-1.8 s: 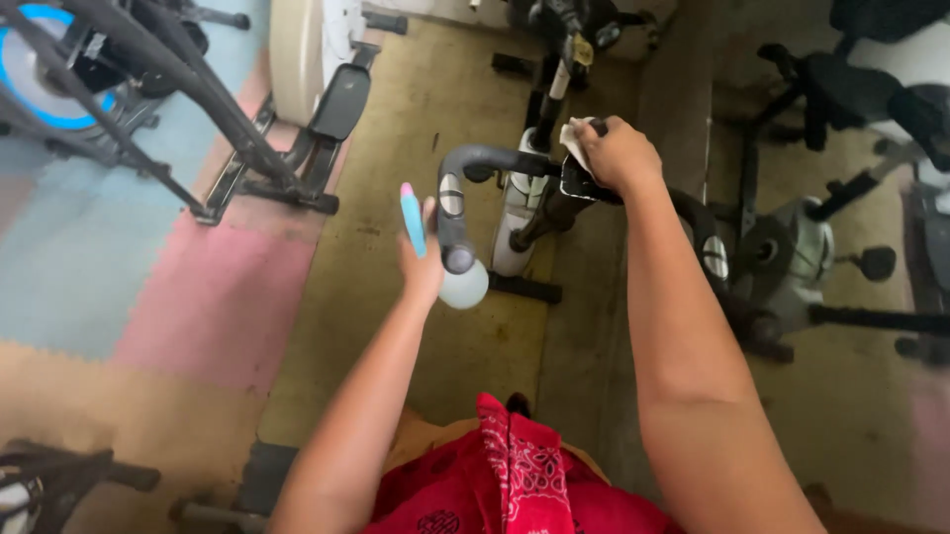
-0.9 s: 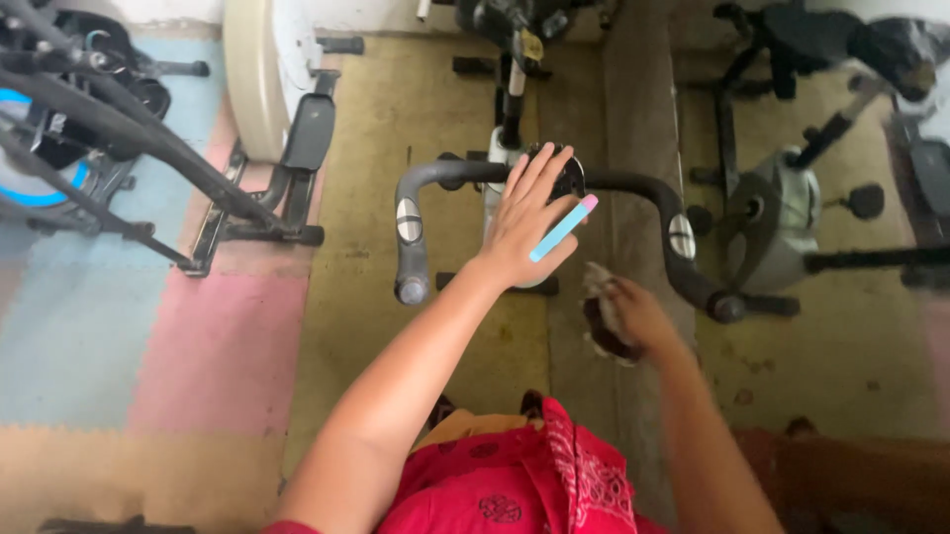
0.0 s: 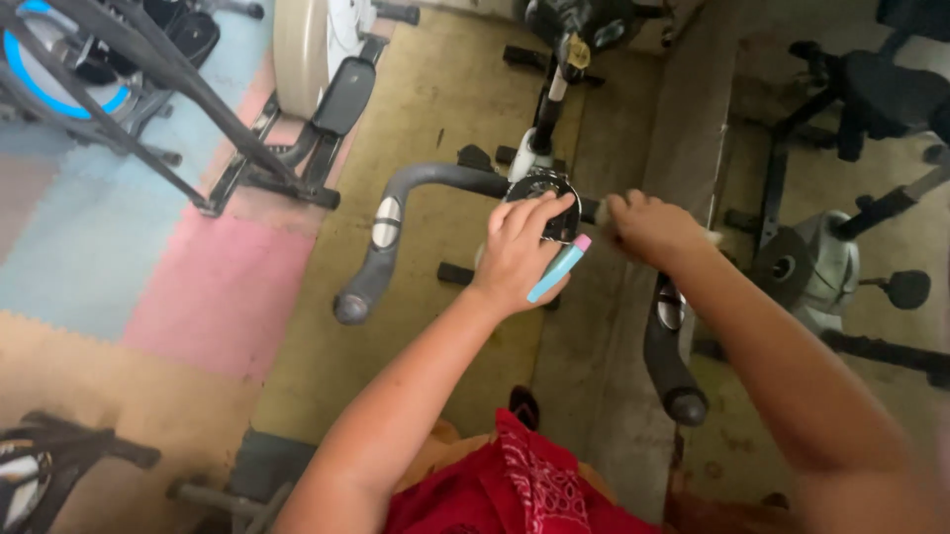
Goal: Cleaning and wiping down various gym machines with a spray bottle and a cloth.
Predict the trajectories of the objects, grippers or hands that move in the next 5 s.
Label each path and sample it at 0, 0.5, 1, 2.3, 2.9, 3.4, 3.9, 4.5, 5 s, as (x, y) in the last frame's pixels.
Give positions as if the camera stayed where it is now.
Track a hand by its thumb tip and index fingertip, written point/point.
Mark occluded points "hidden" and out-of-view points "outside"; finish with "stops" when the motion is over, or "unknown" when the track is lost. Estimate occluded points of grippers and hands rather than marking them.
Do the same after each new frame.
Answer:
brown and white cleaning cloth: (612, 220) (602, 221) (633, 210) (580, 209) (600, 224) (654, 252) (654, 292) (648, 250) (641, 242)
left hand: (562, 259)/(552, 256) (577, 244)/(571, 240) (564, 259)/(571, 241) (561, 251)/(562, 241) (559, 256)/(566, 242) (559, 258)/(567, 243) (558, 259)/(562, 245) (559, 253)/(564, 239) (553, 262)/(554, 243)
right hand: (618, 243)/(617, 205) (565, 196)/(565, 206) (624, 235)/(650, 216) (584, 227)/(564, 187) (568, 212)/(568, 202) (653, 276)/(652, 247) (705, 292)/(649, 301) (678, 243)/(649, 263) (659, 243)/(631, 251)

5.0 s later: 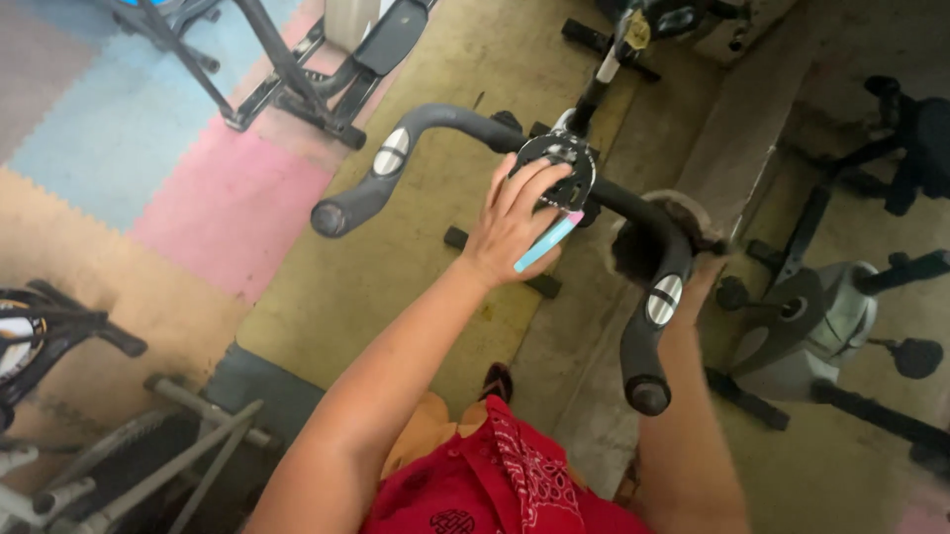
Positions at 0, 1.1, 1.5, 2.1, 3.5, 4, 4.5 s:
spray bottle with blue and pink nozzle: (543, 249) (420, 328) (436, 296) (432, 292) (322, 342) (285, 274) (301, 204)
brown and white cleaning cloth: (653, 242) (500, 282) (522, 213) (523, 225) (397, 305) (312, 227) (325, 164)
left hand: (555, 236)/(561, 217) (432, 336)/(442, 312) (450, 308)/(458, 283) (443, 303)/(456, 280) (339, 343)/(335, 325) (299, 278)/(297, 254) (309, 208)/(307, 190)
right hand: (672, 247)/(641, 249) (528, 281)/(510, 259) (560, 221)/(548, 198) (549, 231)/(542, 212) (413, 298)/(408, 299) (322, 231)/(320, 238) (332, 180)/(335, 154)

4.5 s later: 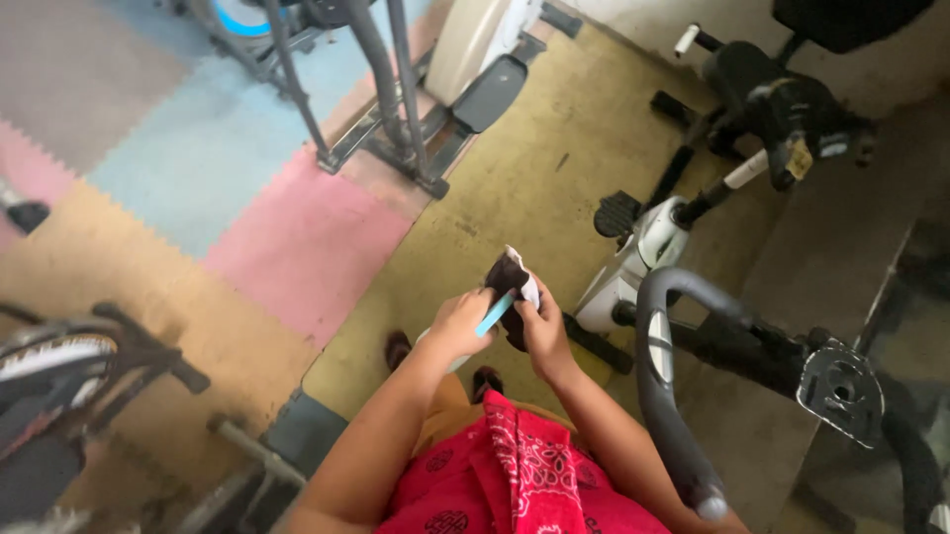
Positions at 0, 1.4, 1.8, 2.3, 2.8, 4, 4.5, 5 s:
spray bottle with blue and pink nozzle: (481, 322) (493, 124) (549, 108) (619, 111) (668, 75) (761, 106) (750, 114) (741, 85)
brown and white cleaning cloth: (512, 285) (548, 101) (592, 51) (668, 94) (734, 101) (805, 135) (831, 128) (807, 120)
left hand: (490, 327)/(488, 307) (503, 134)/(526, 117) (557, 114)/(566, 103) (621, 115)/(634, 117) (667, 84)/(689, 85) (762, 117)/(787, 107) (751, 125)/(774, 115) (746, 95)/(759, 86)
right hand: (521, 304)/(521, 274) (543, 114)/(538, 115) (593, 62)/(594, 54) (665, 99)/(663, 102) (745, 104)/(729, 116) (787, 141)/(816, 130) (850, 113)/(864, 126) (801, 104)/(825, 99)

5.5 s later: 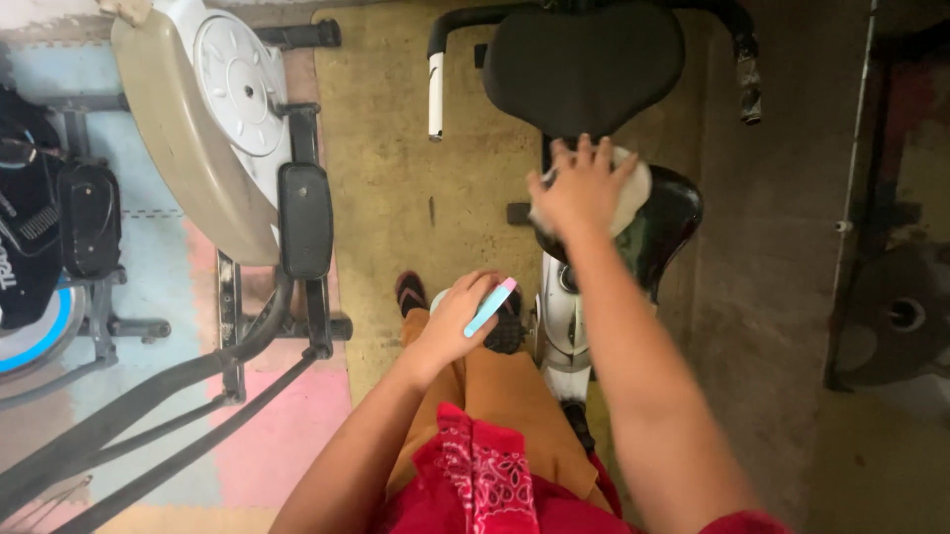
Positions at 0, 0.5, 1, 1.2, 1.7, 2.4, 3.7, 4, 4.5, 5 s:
spray bottle with blue and pink nozzle: (478, 309) (503, 320) (447, 348) (433, 356) (497, 368) (521, 363) (471, 337) (451, 330) (447, 327) (437, 353)
brown and white cleaning cloth: (601, 190) (605, 291) (489, 368) (480, 376) (589, 351) (585, 378) (549, 293) (550, 285) (552, 258) (530, 308)
left hand: (493, 318)/(499, 280) (519, 324)/(533, 298) (461, 359)/(474, 343) (452, 369)/(460, 356) (502, 379)/(521, 365) (520, 374)/(544, 361) (473, 348)/(494, 327) (457, 341)/(468, 317) (453, 337)/(466, 314) (448, 363)/(461, 344)
right hand: (537, 180)/(560, 153) (575, 308)/(567, 257) (503, 370)/(512, 346) (494, 383)/(498, 362) (583, 357)/(594, 353) (582, 369)/(591, 373) (525, 309)/(531, 294) (535, 313)/(537, 294) (539, 283)/(546, 271) (510, 322)/(517, 308)

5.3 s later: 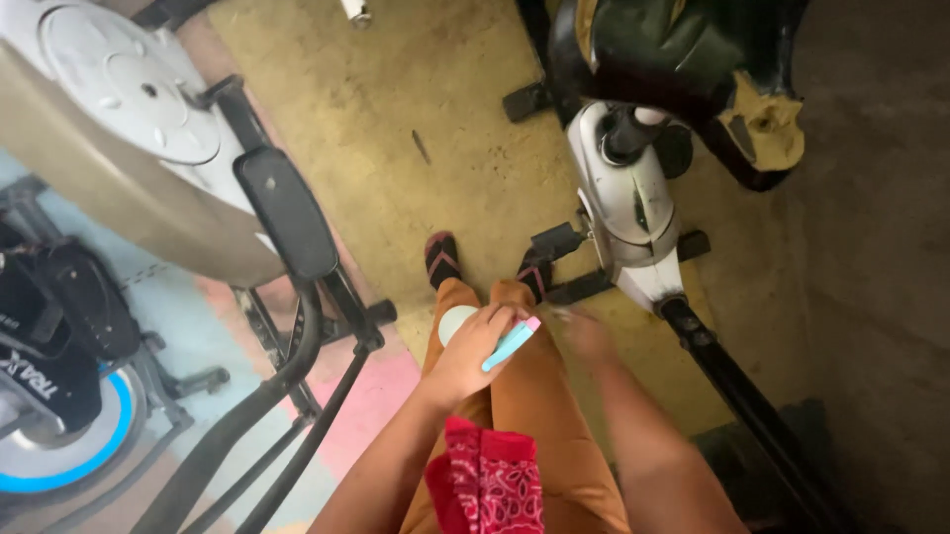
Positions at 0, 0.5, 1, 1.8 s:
spray bottle with blue and pink nozzle: (494, 338) (490, 366) (443, 351) (266, 188)
brown and white cleaning cloth: (561, 316) (553, 297) (503, 326) (371, 166)
left hand: (513, 350)/(521, 321) (512, 366)/(511, 346) (466, 348)/(459, 328) (286, 188)/(286, 171)
right hand: (562, 319)/(554, 309) (591, 286)/(558, 282) (533, 297)/(501, 304) (404, 133)/(369, 130)

